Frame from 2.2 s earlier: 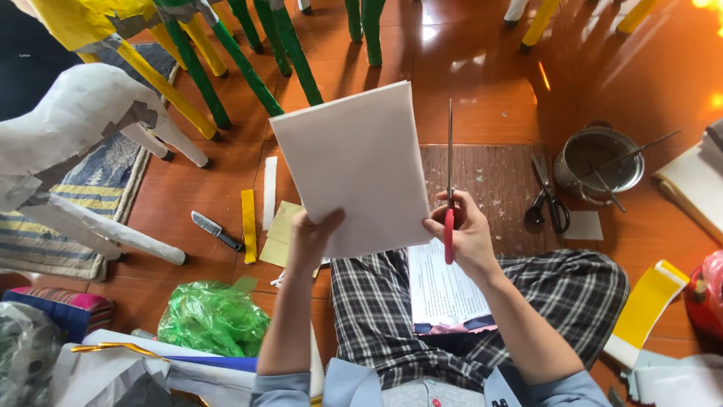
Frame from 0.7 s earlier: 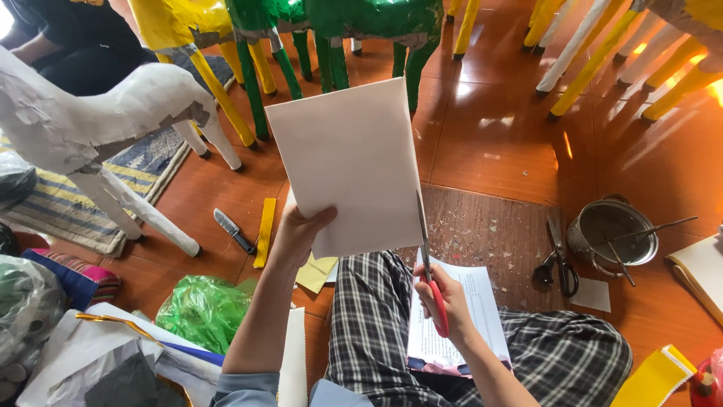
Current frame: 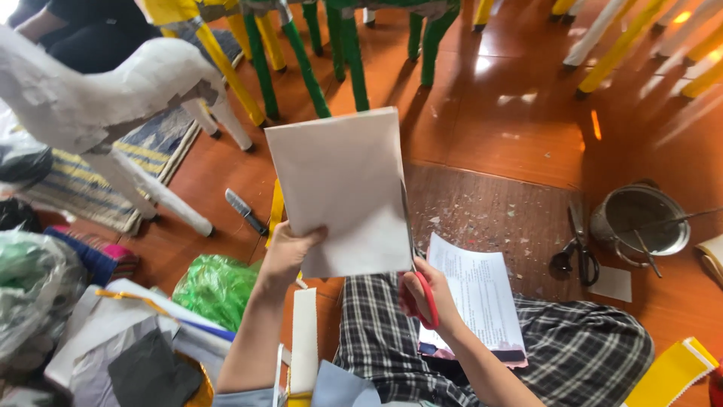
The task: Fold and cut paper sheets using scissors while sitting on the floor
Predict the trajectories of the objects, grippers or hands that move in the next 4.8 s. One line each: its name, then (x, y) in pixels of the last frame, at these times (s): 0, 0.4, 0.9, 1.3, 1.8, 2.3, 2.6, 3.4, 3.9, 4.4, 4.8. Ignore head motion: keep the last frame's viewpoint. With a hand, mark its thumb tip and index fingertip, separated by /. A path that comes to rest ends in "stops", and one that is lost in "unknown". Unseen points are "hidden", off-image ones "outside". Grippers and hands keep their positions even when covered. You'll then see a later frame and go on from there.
folded white paper sheets: (342, 192) (279, 262) (256, 324) (236, 346) (251, 257) (373, 191) (364, 141) (390, 170) (417, 167) (453, 182) (452, 200)
red-handled scissors: (415, 267) (352, 291) (312, 307) (282, 310) (364, 259) (475, 237) (475, 260) (448, 270) (462, 266) (484, 256) (488, 252)
left hand: (334, 232)/(327, 222) (278, 292)/(271, 291) (257, 351)/(251, 348) (240, 375)/(232, 371) (264, 306)/(252, 302) (368, 231)/(359, 224) (370, 186)/(356, 176) (385, 205)/(374, 198) (414, 200)/(403, 192) (442, 204)/(434, 202) (433, 218)/(427, 216)
right hand: (402, 272)/(394, 277) (339, 295)/(335, 303) (299, 310)/(303, 319) (268, 312)/(272, 325) (349, 278)/(348, 261) (440, 251)/(456, 238) (465, 269)/(452, 260) (435, 280)/(433, 268) (452, 273)/(450, 272) (475, 254)/(469, 266) (482, 246)/(477, 257)

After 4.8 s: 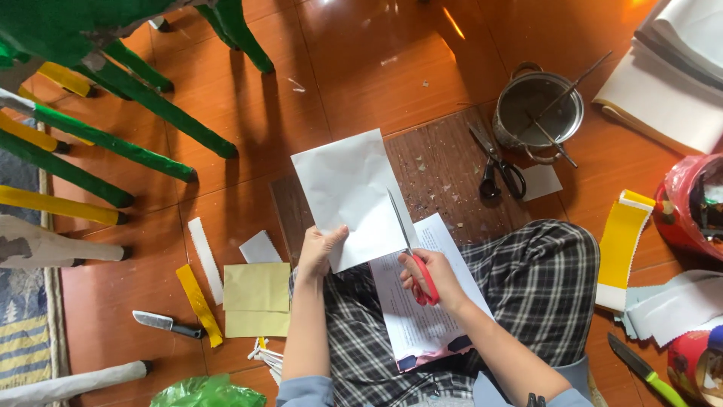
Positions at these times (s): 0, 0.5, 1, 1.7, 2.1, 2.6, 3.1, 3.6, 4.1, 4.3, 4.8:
folded white paper sheets: (354, 199) (361, 202) (368, 203) (366, 205) (361, 205) (345, 199) (310, 182) (323, 187) (328, 184) (335, 187) (362, 197)
red-handled scissors: (409, 251) (406, 223) (409, 217) (402, 199) (395, 197) (393, 191) (413, 256) (408, 254) (412, 255) (413, 253) (417, 244)
left hand: (345, 230)/(339, 230) (362, 225)/(356, 221) (365, 224)/(359, 221) (367, 225)/(362, 222) (362, 224)/(357, 222) (349, 220)/(343, 219) (324, 206)/(316, 211) (335, 221)/(328, 227) (339, 219)/(332, 222) (348, 217)/(340, 219) (365, 222)/(359, 223)
right hand: (400, 252)/(402, 260) (395, 223)/(399, 240) (401, 217)/(403, 231) (390, 198)/(398, 215) (383, 198)/(390, 212) (390, 188)/(387, 201) (402, 270)/(402, 260) (401, 271)/(400, 264) (406, 271)/(406, 269) (408, 265)/(408, 270) (409, 248)/(411, 260)

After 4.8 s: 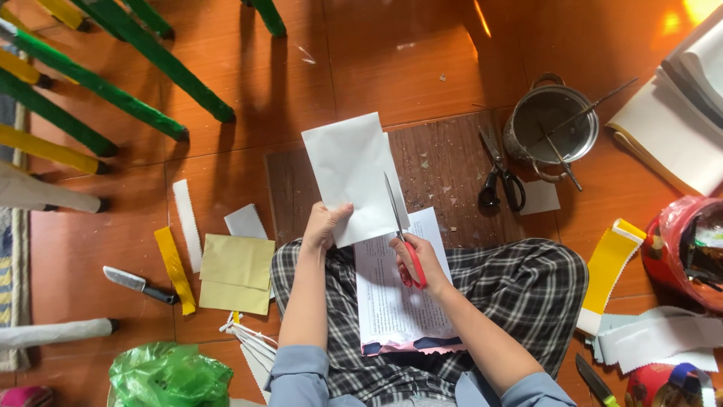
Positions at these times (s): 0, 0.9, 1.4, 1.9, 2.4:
folded white paper sheets: (354, 179) (360, 182) (356, 189) (351, 195) (311, 193)
red-handled scissors: (401, 235) (395, 195) (387, 184) (381, 189) (468, 192)
white paper strip: hidden hidden hidden (387, 165) (391, 191)
left hand: (353, 205)/(346, 205) (363, 204)/(356, 201) (360, 209)/(354, 205) (354, 214)/(348, 211) (298, 206)/(265, 196)
right hand: (393, 238)/(393, 250) (388, 187)/(388, 203) (378, 183)/(379, 197) (370, 188)/(375, 199) (455, 206)/(467, 209)

